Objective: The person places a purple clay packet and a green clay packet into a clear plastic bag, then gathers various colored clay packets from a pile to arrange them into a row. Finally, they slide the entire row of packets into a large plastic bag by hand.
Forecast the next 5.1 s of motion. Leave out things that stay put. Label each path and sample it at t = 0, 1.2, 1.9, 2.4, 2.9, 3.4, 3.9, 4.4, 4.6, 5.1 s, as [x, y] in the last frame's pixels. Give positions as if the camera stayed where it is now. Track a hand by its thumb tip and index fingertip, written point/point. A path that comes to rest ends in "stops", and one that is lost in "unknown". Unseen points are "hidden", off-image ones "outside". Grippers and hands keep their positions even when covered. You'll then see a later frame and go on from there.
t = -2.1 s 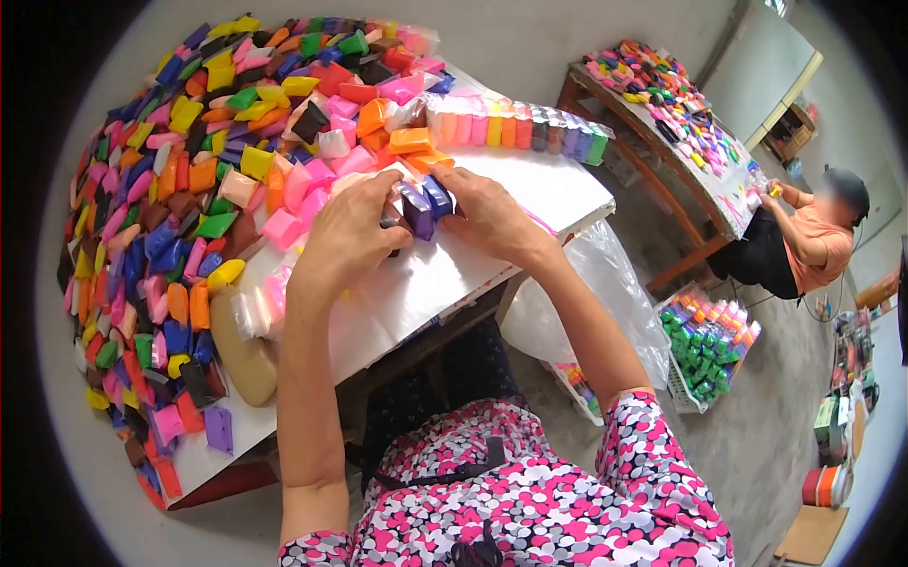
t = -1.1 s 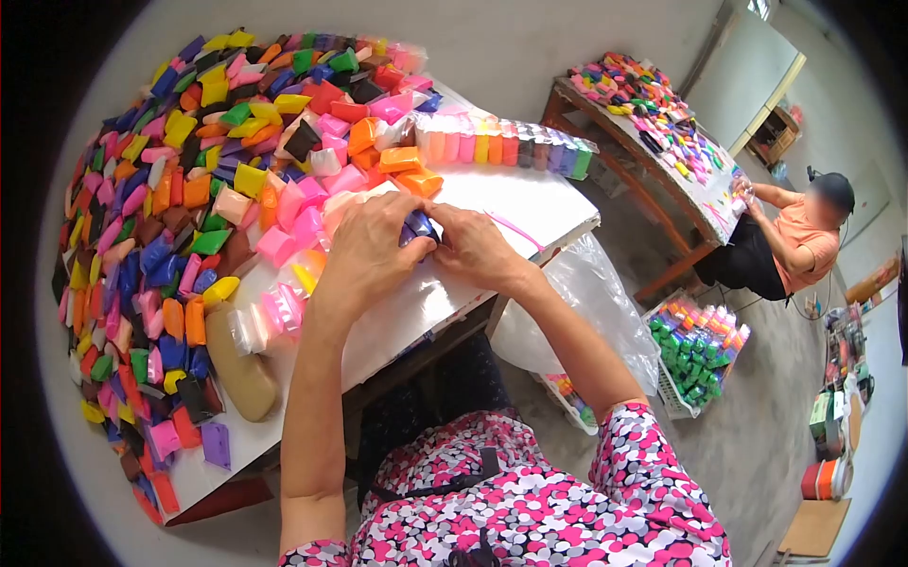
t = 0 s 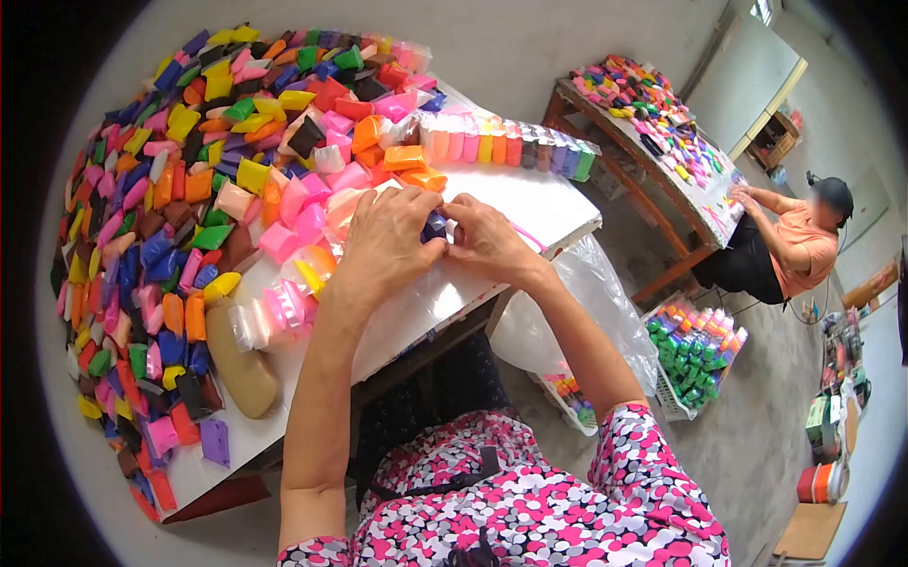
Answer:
green clay packet: [211, 237] [211, 237] [190, 243] [194, 233] [411, 97] [512, 305] [520, 345] [484, 314] [479, 316] [485, 327]
left hand: [433, 237]/[436, 197] [435, 239]/[428, 226] [439, 230]/[437, 199] [443, 234]/[438, 194] [443, 235]/[437, 212] [466, 328]/[456, 293] [485, 354]/[484, 352] [471, 336]/[467, 339] [468, 342]/[464, 345] [459, 354]/[461, 344]
right hand: [443, 247]/[435, 214] [409, 168]/[395, 154] [220, 253]/[203, 245] [215, 226]/[207, 217] [434, 103]/[430, 98] [534, 292]/[514, 293] [518, 319]/[498, 320] [506, 338]/[519, 329] [506, 345]/[516, 341] [508, 357]/[511, 348]

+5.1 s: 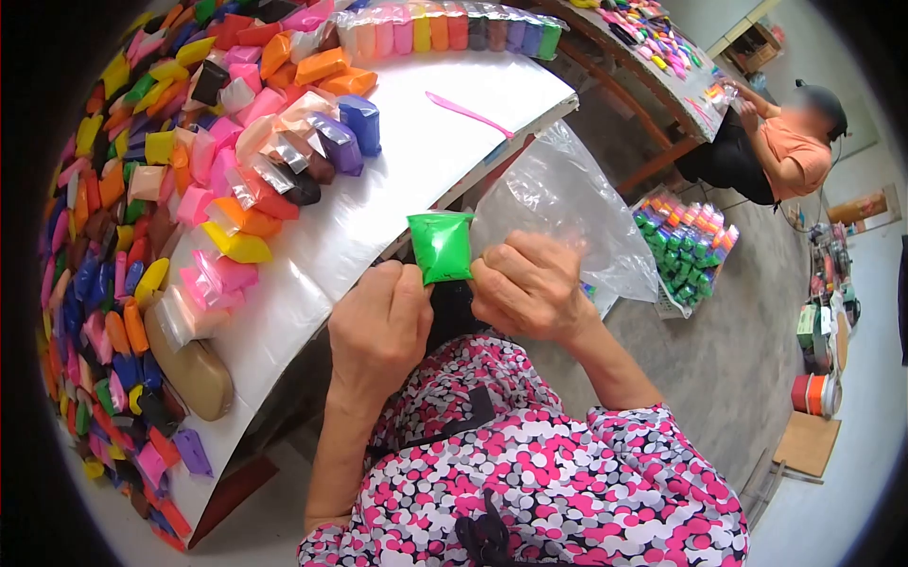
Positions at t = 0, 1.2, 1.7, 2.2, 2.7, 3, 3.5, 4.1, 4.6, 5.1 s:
green clay packet: [441, 247] [468, 281] [468, 287] [472, 271] [486, 256] [498, 237] [413, 95] [364, 104] stops
left hand: [414, 287]/[413, 276] [418, 306]/[421, 293] [421, 310]/[426, 298] [424, 306]/[420, 280] [468, 285]/[442, 226] [489, 276]/[433, 206] [253, 176]/[260, 141] [262, 228]/[262, 187] [298, 322]/[290, 303] [299, 345]/[285, 318]
right hand: [479, 280]/[481, 270] [501, 239]/[504, 235] [500, 257]/[500, 240] [507, 247]/[513, 245] [511, 242]/[505, 199] [503, 282]/[486, 180] [425, 121]/[401, 68] [385, 135]/[354, 81] [369, 155]/[360, 89] [372, 154]/[364, 83]

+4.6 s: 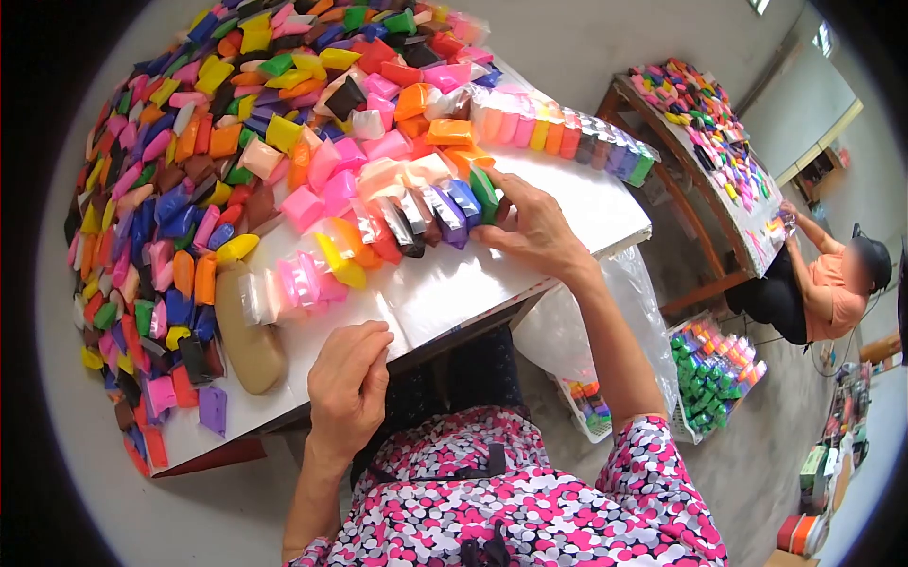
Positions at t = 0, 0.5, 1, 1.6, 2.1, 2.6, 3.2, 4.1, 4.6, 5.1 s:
left hand: [381, 351]/[384, 335] [367, 368]/[367, 342] [365, 363]/[369, 339] [363, 363]/[367, 342] [365, 364]/[367, 344] [366, 363]/[369, 343] [386, 420]/[392, 408] [428, 410]/[428, 405] [427, 414]/[427, 408] [449, 410]/[450, 402]
right hand: [477, 235]/[483, 173] [479, 235]/[487, 169] [478, 235]/[491, 168] [480, 240]/[489, 169] [480, 240]/[491, 171] [477, 239]/[490, 171] [481, 244]/[491, 174] [508, 275]/[525, 208] [565, 320]/[593, 268] [658, 389]/[658, 380]

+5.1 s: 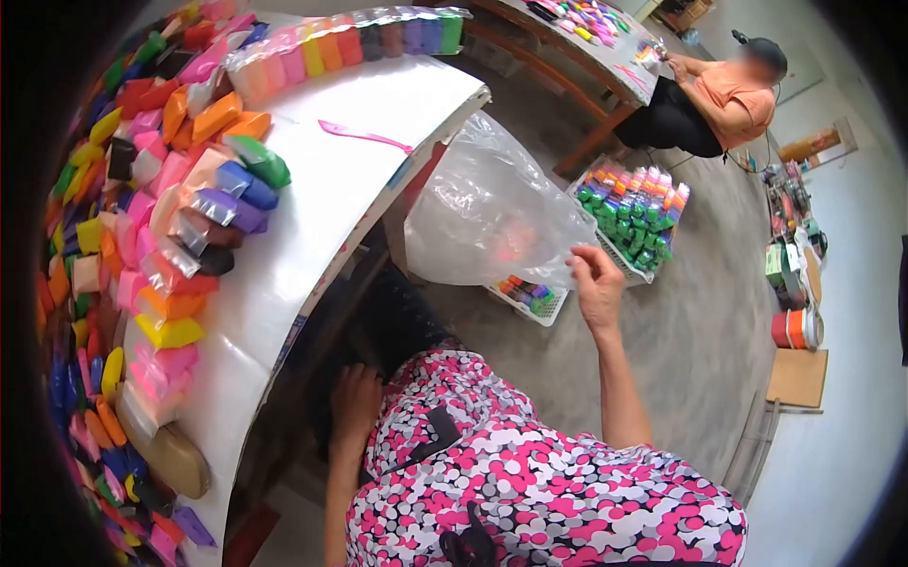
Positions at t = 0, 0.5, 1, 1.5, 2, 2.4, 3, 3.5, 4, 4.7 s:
narrow clear plastic bag: hidden hidden [572, 193] [647, 321] [542, 319] [511, 340] [502, 329] [508, 323] [521, 337] [551, 250]
left hand: [377, 381]/[374, 372] [465, 274]/[466, 273] [456, 288]/[457, 284] [493, 248]/[472, 209] [449, 226]/[444, 232] [471, 257]/[488, 260] [465, 260]/[491, 270] [453, 253]/[483, 259] [512, 310]/[526, 306] [499, 323]/[507, 324]
right hand: [576, 257]/[573, 247] [500, 205]/[497, 182] [549, 165]/[543, 153] [676, 289]/[612, 257] [621, 315]/[565, 261] [535, 311]/[534, 258] [514, 324]/[531, 301] [536, 354]/[546, 344] [548, 346]/[554, 342] [610, 205]/[611, 181]

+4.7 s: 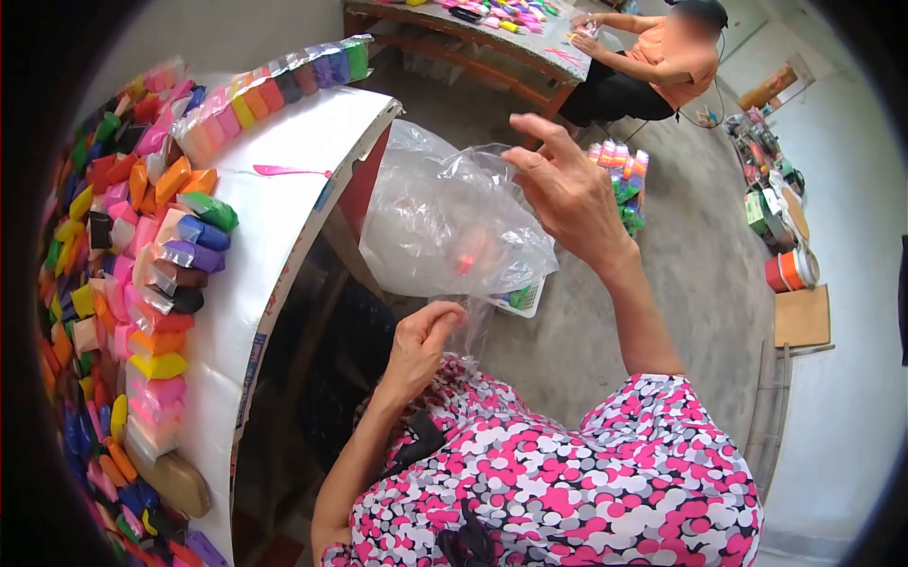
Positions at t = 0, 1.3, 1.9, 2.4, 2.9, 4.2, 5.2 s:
narrow clear plastic bag: [480, 234] [474, 275] [451, 263] [451, 287] [425, 296] [390, 314] [371, 301]
left hand: [452, 316]/[462, 316] [475, 296]/[474, 264] [421, 298]/[418, 270] [424, 332]/[422, 321] [409, 326]/[418, 305] [393, 362]/[391, 352] [412, 338]/[405, 319]
right hand: [523, 176]/[511, 152] [477, 235]/[485, 250] [458, 190]/[468, 199] [434, 201]/[439, 219] [445, 276]/[441, 254] [420, 300]/[428, 294] [407, 231]/[413, 247]

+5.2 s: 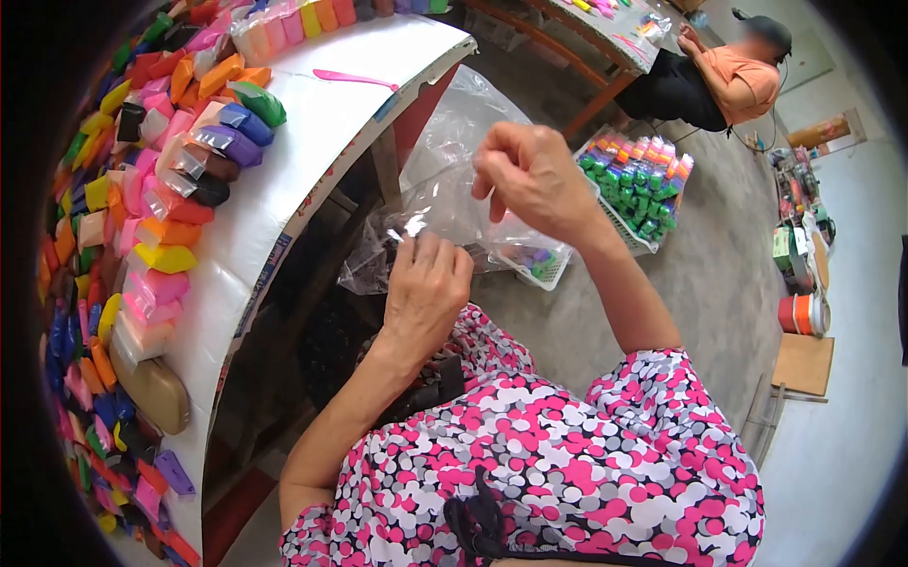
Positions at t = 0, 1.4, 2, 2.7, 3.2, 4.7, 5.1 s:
narrow clear plastic bag: [423, 227] [411, 275] [450, 221] [474, 140] [494, 124] [364, 31] [351, 28]
left hand: [454, 277]/[451, 256] [451, 284]/[473, 252] [456, 285]/[467, 252] [513, 271]/[511, 258] [489, 260]/[498, 236] [404, 84]/[424, 62] [392, 100]/[386, 61]
right hand: [484, 158]/[485, 177] [511, 200]/[517, 196] [566, 124]/[576, 124] [510, 194]/[495, 138] [618, 249]/[591, 213] [399, 54]/[382, 35] [392, 49]/[386, 13]

